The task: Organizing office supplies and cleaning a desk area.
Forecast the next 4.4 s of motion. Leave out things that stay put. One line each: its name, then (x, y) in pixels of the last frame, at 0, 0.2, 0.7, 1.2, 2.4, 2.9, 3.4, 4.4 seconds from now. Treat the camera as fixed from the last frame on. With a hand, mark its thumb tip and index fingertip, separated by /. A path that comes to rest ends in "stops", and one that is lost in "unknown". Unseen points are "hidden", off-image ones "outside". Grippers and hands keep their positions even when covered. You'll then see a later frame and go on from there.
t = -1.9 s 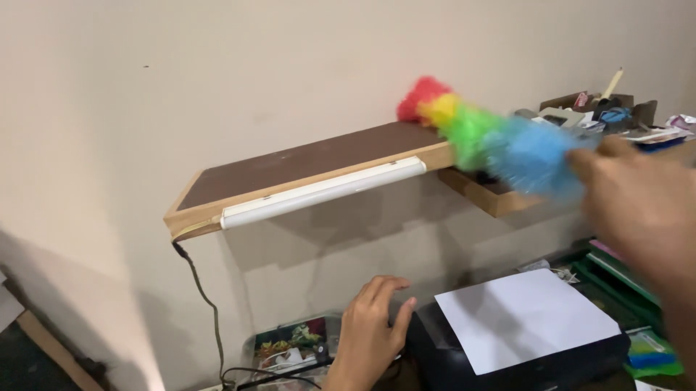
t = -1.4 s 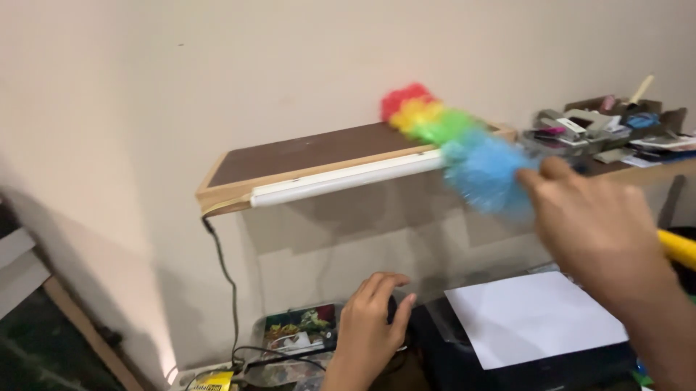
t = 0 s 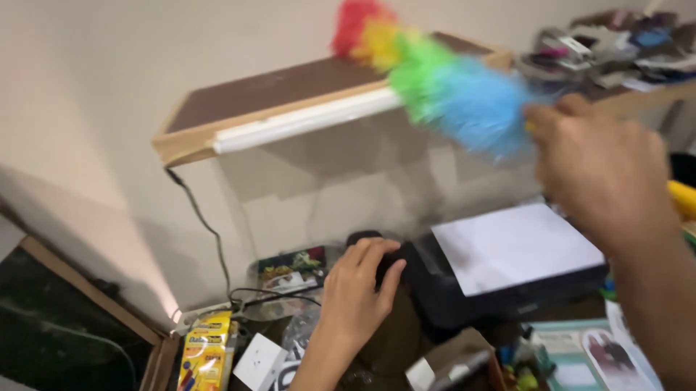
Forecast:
rainbow feather duster: (440, 85) (542, 83) (595, 263) (583, 374) (555, 368) (580, 364) stops
brown pen holder with pens: (520, 371) (520, 371) (520, 371) (520, 371) (520, 371) (520, 371) (513, 366) (505, 356)
left hand: (399, 263)/(392, 246) (430, 262)/(423, 244) (516, 315)/(510, 297) (525, 387)/(519, 371) outside (502, 390)/(497, 375) outside outside/(499, 390)
right hand: (548, 146)/(531, 117) (643, 161)/(637, 135) (626, 355)/(640, 346) outside outside outside outside/(509, 357) outside/(508, 356)

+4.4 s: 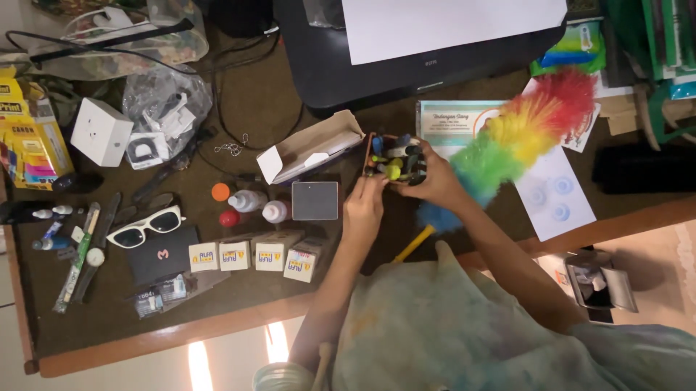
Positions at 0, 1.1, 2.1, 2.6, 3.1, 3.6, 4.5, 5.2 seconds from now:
brown pen holder with pens: (394, 161) (400, 139) hidden hidden hidden hidden hidden hidden
left hand: (381, 183)/(383, 177) (357, 193)/(322, 57) unknown
right hand: (397, 186)/(411, 138) (425, 165)/(433, 74) unknown

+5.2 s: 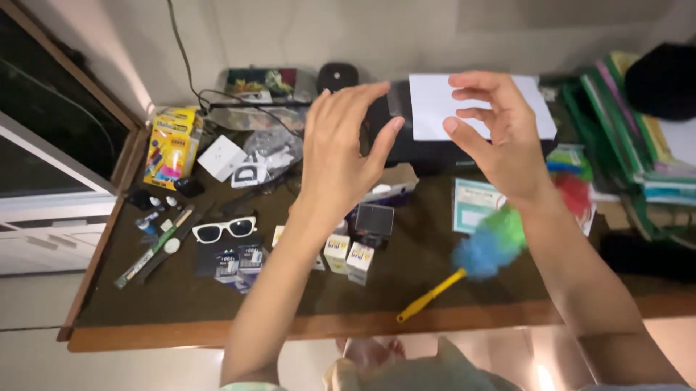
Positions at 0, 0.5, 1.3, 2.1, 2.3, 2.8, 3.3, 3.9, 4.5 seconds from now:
cyan Alfa ink box: (360, 261) (360, 261) (360, 261) (360, 261) (360, 261) (360, 261) (360, 261) (351, 276) (358, 264)
left hand: (398, 123)/(382, 89) (357, 223)/(354, 203) (342, 264)/(338, 246) (317, 259)/(317, 245) (320, 263)/(320, 251) (324, 265)/(317, 261) (323, 267)/(317, 261) (331, 270)/(327, 261) (380, 292)/(375, 260)
right hand: (446, 126)/(458, 86) (409, 230)/(410, 213) (402, 276)/(401, 264) (404, 276)/(400, 264) (394, 272)/(392, 260) (380, 293)/(380, 274) (393, 271)/(393, 254) (369, 303)/(374, 273) (398, 283)/(394, 249)

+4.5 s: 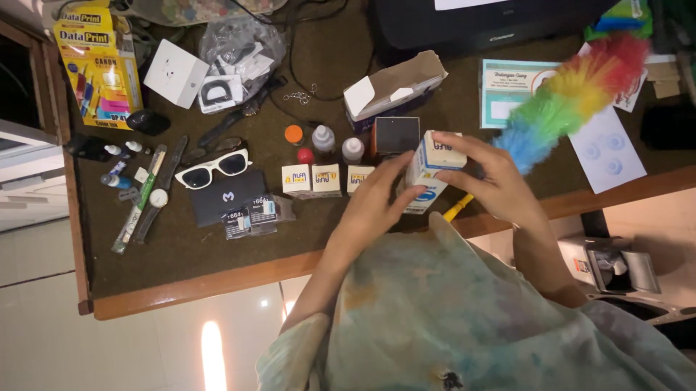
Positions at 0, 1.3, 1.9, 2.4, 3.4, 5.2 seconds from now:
cyan Alfa ink box: (433, 171) (418, 150) (481, 69) hidden hidden hidden
left hand: (423, 191)/(411, 153) (421, 172)/(399, 133) (443, 108)/(432, 42) unknown
right hand: (441, 177)/(436, 136) (449, 176)/(444, 146) (480, 102)/(486, 71) outside unknown

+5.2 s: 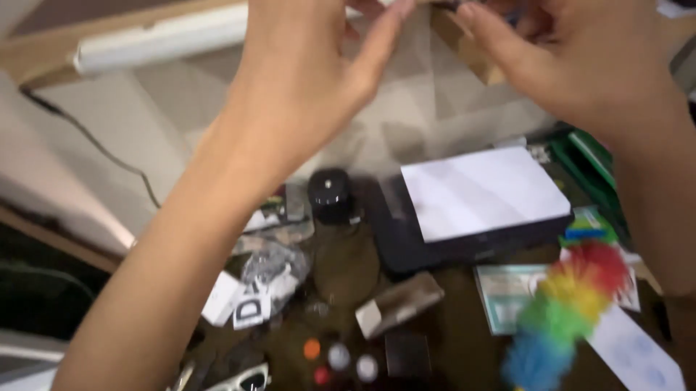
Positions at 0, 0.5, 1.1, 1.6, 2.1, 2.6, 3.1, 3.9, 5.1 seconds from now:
yellow Alfa ink box: outside outside outside outside outside outside outside outside (395, 224)
right hand: (476, 26)/(484, 13) (462, 250)/(461, 236) (422, 373)/(418, 362) outside/(403, 375) outside/(405, 378) outside/(411, 384) outside outside/(424, 377) (420, 241)/(418, 212)

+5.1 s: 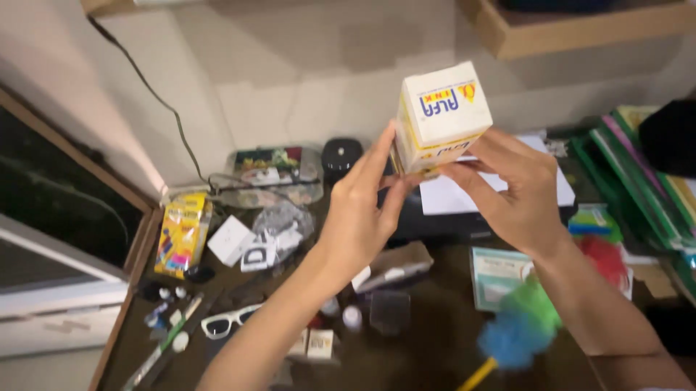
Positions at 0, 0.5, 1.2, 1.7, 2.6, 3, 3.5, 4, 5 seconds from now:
yellow Alfa ink box: (437, 119) outside outside outside outside outside hidden hidden hidden
left hand: (404, 180)/(390, 121) outside outside outside outside outside (426, 79)/(428, 43) (352, 336)/(345, 313) outside/(316, 368)
right hand: (449, 166)/(449, 137) outside outside outside outside outside (538, 90)/(523, 32) (482, 289)/(461, 260) outside/(359, 366)

